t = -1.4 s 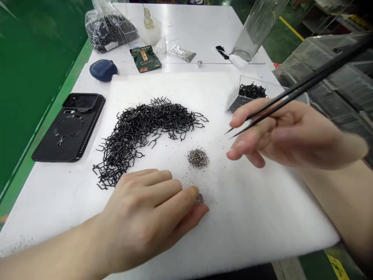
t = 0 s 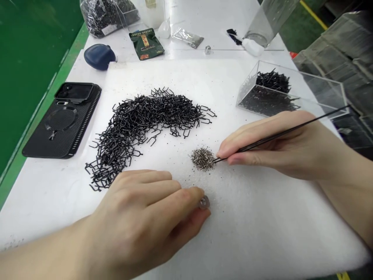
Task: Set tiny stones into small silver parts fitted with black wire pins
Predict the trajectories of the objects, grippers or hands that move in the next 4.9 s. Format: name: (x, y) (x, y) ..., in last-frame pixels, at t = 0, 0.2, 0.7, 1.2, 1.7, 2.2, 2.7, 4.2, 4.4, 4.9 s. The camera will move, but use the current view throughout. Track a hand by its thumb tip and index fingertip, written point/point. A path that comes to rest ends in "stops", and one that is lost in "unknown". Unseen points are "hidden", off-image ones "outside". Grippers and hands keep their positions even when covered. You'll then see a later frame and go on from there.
black tweezers: (281, 134) (280, 131) (280, 133) (279, 132) (280, 135) (281, 136) (281, 138) (269, 168) (267, 167) (267, 159)
left hand: (200, 198)/(191, 209) (199, 199)/(190, 210) (200, 198)/(192, 208) (199, 200)/(188, 211) (198, 196)/(188, 210) (199, 198)/(189, 209) (198, 197)/(192, 208) (203, 198)/(196, 199) stops
right hand: (219, 168)/(220, 161) (218, 163)/(220, 156) (219, 166)/(220, 161) (219, 166)/(221, 161) (220, 168)/(220, 163) (219, 169)/(219, 162) (220, 170)/(221, 165) (220, 207)/(220, 209) (221, 206)/(221, 207) (216, 198)/(218, 202)

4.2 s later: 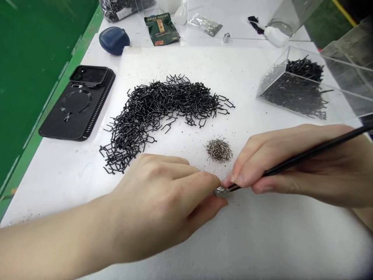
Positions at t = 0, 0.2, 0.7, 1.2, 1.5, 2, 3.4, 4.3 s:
black tweezers: (304, 156) (303, 154) (305, 146) (306, 152) (310, 152) (306, 138) (304, 154) (301, 154)
right hand: (241, 196)/(242, 197) (243, 195)/(244, 195) (237, 187)/(240, 190) (240, 194)/(242, 195) (245, 196)/(243, 195) (240, 184)/(245, 183) (240, 197)/(242, 196) (242, 194)/(244, 196)

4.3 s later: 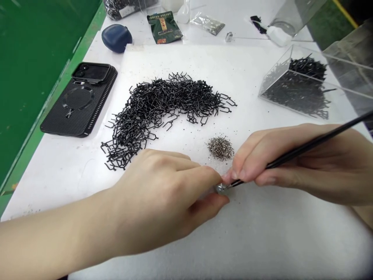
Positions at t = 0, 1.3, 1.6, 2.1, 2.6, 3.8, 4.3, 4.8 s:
left hand: (215, 189)/(211, 186) (212, 185)/(211, 188) (221, 190)/(207, 191) (206, 187)/(227, 186) (211, 179)/(215, 179) (214, 181)/(211, 189) (211, 185)/(214, 189) (210, 185)/(213, 190)
right hand: (243, 191)/(246, 192) (252, 155)/(262, 162) (247, 149)/(248, 149) (243, 152)/(243, 149) (250, 147)/(252, 147) (241, 183)/(243, 182) (237, 182)/(243, 186) (237, 182)/(241, 185)

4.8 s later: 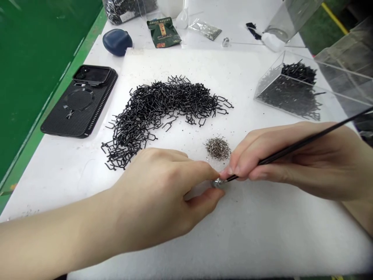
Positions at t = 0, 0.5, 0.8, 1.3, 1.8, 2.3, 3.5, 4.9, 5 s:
black tweezers: (300, 144) (316, 136) hidden (311, 179) (304, 185) stops
small silver metal part: (218, 183) (217, 182) (218, 182) (207, 168) (208, 155) (206, 135) (203, 120) (204, 124) (204, 125)
black wire pin: hidden hidden hidden hidden (217, 105) (248, 101) (230, 122) (230, 135) (230, 136)
left hand: (208, 184)/(211, 190) (209, 185)/(214, 187) (209, 181)/(219, 183) (193, 178)/(219, 174) (210, 175)/(236, 153) (233, 156)/(213, 131) (240, 124)/(212, 113) unknown
right hand: (234, 181)/(237, 183) (239, 181)/(240, 182) (263, 134)/(278, 131) (292, 147)/(268, 154) (230, 109)/(217, 118) (236, 105)/(231, 96) (222, 132)/(243, 102) (221, 141)/(240, 129) (222, 141)/(239, 131)

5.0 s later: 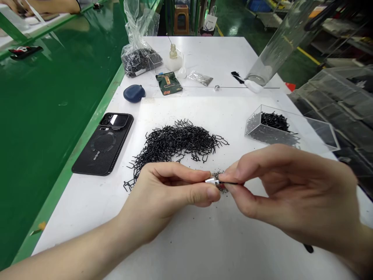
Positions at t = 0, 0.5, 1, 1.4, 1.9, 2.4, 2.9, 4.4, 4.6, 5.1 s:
small silver metal part: (212, 181) (213, 181) (213, 179) (214, 179) (221, 197) (228, 219) (238, 246) (227, 238) (228, 238) (224, 229)
black wire pin: (230, 183) (230, 182) (230, 180) (231, 179) (245, 161) (244, 166) (245, 167) hidden hidden hidden
left hand: (242, 193)/(210, 181) (241, 205)/(210, 179) (237, 208)/(212, 175) (240, 205)/(216, 167) (240, 246)/(245, 261) (229, 232)/(256, 199) (203, 201)/(267, 176) (207, 233)/(248, 257) (218, 231)/(248, 251) (220, 221)/(236, 239)
right hand: (225, 182)/(236, 186) (225, 180)/(234, 185) (223, 180)/(240, 180) (223, 180)/(242, 180) (229, 165)/(262, 156) (230, 169)/(261, 161) (232, 170)/(266, 172) (324, 110)/(318, 115) (274, 179)/(271, 161) (355, 168)/(320, 155)

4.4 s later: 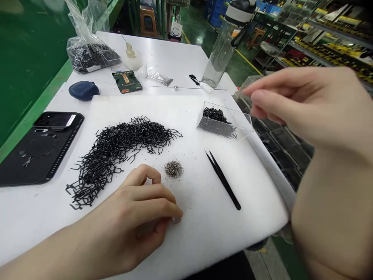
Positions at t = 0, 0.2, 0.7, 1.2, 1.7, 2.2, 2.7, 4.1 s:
black tweezers: (224, 180) (224, 180) (238, 129) (219, 157) (217, 153) (212, 156) (211, 154) (211, 168)
small silver metal part: (176, 219) (176, 218) (172, 211) (174, 207) (175, 205) (175, 205) (175, 204) (176, 201)
left hand: (159, 220)/(187, 227) (168, 215)/(188, 223) (168, 205)/(180, 216) (168, 200)/(175, 207) (167, 197)/(171, 207) (169, 198)/(171, 209) (169, 197)/(175, 205) (170, 196)/(175, 203)
right hand: (235, 106)/(234, 109) (214, 162)/(213, 148) (216, 136)/(213, 134) (184, 176)/(176, 174) (183, 175)/(181, 170) (180, 176)/(178, 173) (181, 176)/(180, 171) (180, 196)/(181, 198)

